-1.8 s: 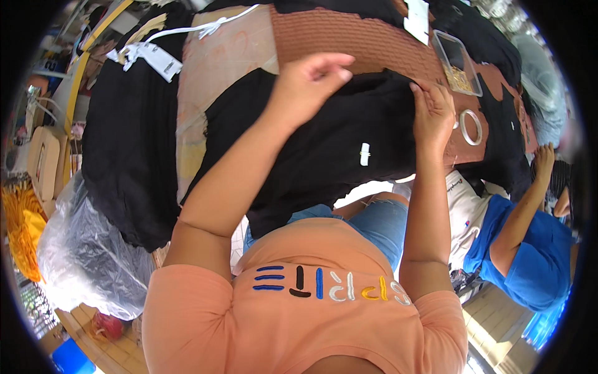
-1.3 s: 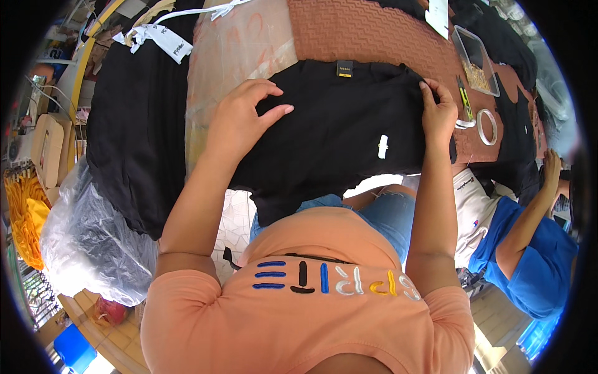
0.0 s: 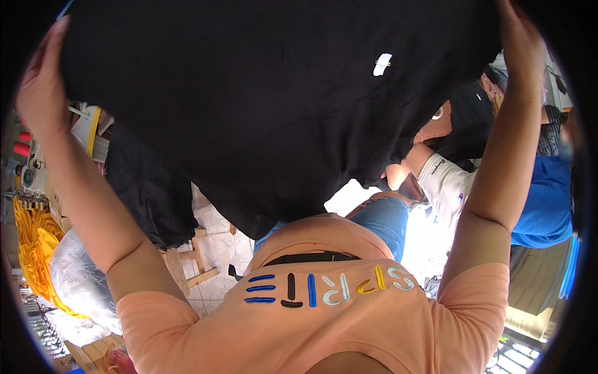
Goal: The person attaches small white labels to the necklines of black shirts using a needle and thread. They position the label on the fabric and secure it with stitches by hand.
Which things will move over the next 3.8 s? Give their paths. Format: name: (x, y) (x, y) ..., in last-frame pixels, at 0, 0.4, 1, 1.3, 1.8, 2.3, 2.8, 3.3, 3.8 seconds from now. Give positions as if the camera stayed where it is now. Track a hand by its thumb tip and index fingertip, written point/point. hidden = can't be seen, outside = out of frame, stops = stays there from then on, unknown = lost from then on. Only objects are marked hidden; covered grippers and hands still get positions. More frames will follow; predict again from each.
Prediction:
black shirt: hidden (288, 115) (297, 146) (298, 147) (285, 135) stops
small white tape strip: hidden (403, 135) (337, 129) (338, 127) (338, 127) (339, 124) (359, 123) (353, 148) (438, 135)

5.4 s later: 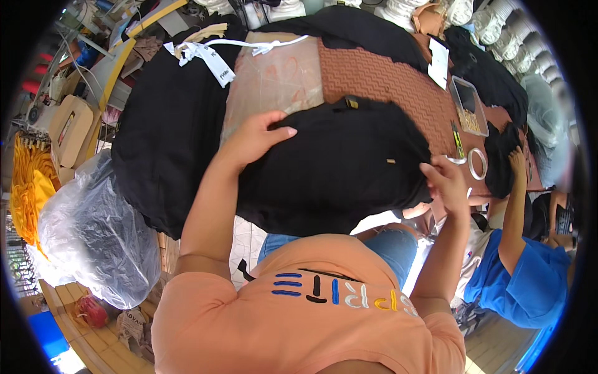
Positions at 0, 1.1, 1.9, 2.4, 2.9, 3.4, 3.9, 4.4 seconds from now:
black shirt: (332, 168) (365, 140) (408, 155) (403, 221) (400, 152) (370, 174) (360, 157) (350, 158)
left hand: (291, 134)/(290, 123) (402, 221)/(410, 201) (552, 291)/(551, 292) (415, 53)/(413, 28) (312, 56)/(290, 21) (355, 150)/(357, 140) (337, 127)/(342, 122) (316, 89)/(322, 83)
right hand: (424, 166)/(428, 170) (411, 203)/(412, 215) (381, 86)/(371, 64) (460, 275)/(455, 265) (495, 96)/(509, 102) (421, 160)/(425, 154) (420, 138)/(420, 133) (429, 154)/(430, 151)

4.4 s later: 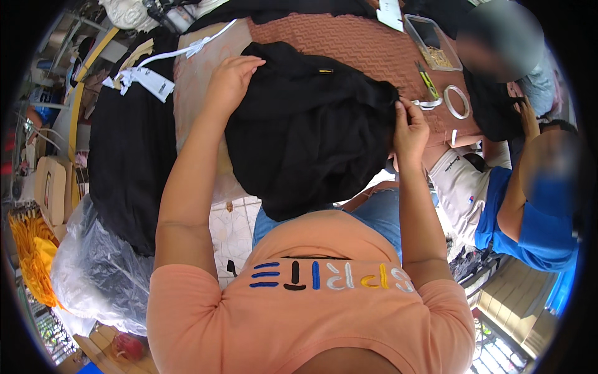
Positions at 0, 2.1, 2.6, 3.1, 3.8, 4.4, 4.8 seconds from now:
black shirt: (308, 131) hidden (231, 61) outside (289, 163) (279, 86) (286, 87)

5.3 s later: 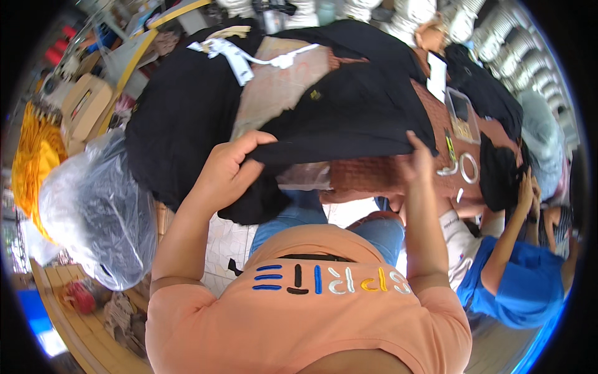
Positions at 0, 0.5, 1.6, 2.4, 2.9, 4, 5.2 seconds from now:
black shirt: (346, 122) (171, 104) (177, 114) stops
black shirt: (364, 42) (364, 42) (364, 42) (364, 42) (377, 50) (383, 113) (358, 149)
left hand: (258, 164)/(270, 146) (57, 116)/(53, 107) (197, 142)/(192, 129) (272, 63)/(271, 49) (359, 59)/(366, 49) (385, 172)/(386, 168) (343, 121)/(342, 113)
right hand: (410, 128)/(402, 122) outside (345, 65)/(342, 59) (348, 101)/(346, 94) (345, 102)/(343, 96) (423, 140)/(420, 140) (442, 144)/(447, 138)

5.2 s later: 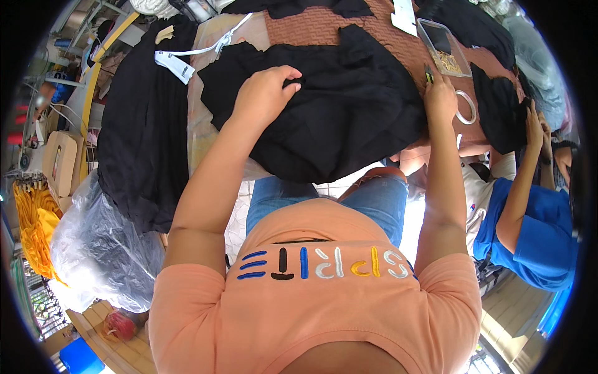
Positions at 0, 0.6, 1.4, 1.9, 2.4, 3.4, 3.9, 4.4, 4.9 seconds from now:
black shirt: (322, 112) (323, 117) (325, 96) (323, 113) (315, 116) (315, 90) (218, 15) (319, 85) (315, 94)
yellow thread snips: (429, 77) (374, 103) (336, 135) (414, 70) (427, 62) stops
left hand: (294, 86)/(292, 77) (302, 99)/(313, 92) (313, 131)/(323, 106) (261, 116)/(272, 85) (282, 120)/(287, 96) (172, 71)/(160, 52) unknown
right hand: (429, 83)/(433, 75) (379, 89)/(368, 79) (329, 118)/(323, 143) (402, 47)/(399, 57) (325, 98)/(323, 78) (437, 11)/outside (525, 88)/(516, 66) unknown

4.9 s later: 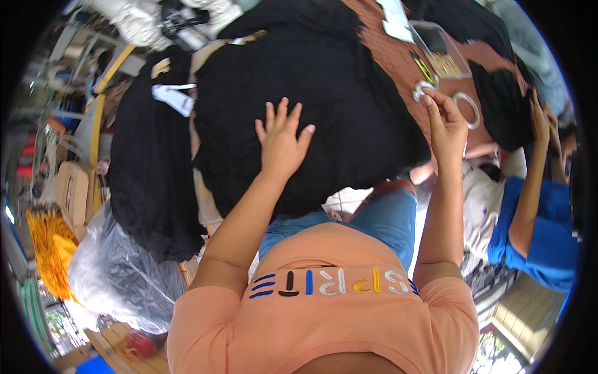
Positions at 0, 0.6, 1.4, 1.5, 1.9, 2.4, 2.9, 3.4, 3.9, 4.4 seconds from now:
black shirt: (313, 117) (321, 130) (298, 118) (297, 119) (289, 121) (320, 123) (313, 138) (279, 138) (325, 273) (309, 156)
left hand: (311, 128)/(296, 103) (307, 127)/(296, 105) (384, 144)/(383, 143) (381, 143)/(381, 143) (351, 126)/(358, 127) (275, 84)/(291, 80) unknown
right hand: (425, 100)/(426, 95) (395, 150)/(408, 140) (409, 135)/(402, 134) (408, 135)/(401, 134) (417, 131)/(409, 132) (459, 128)/(453, 127) (326, 119)/(311, 99) (366, 168)/(349, 147) unknown

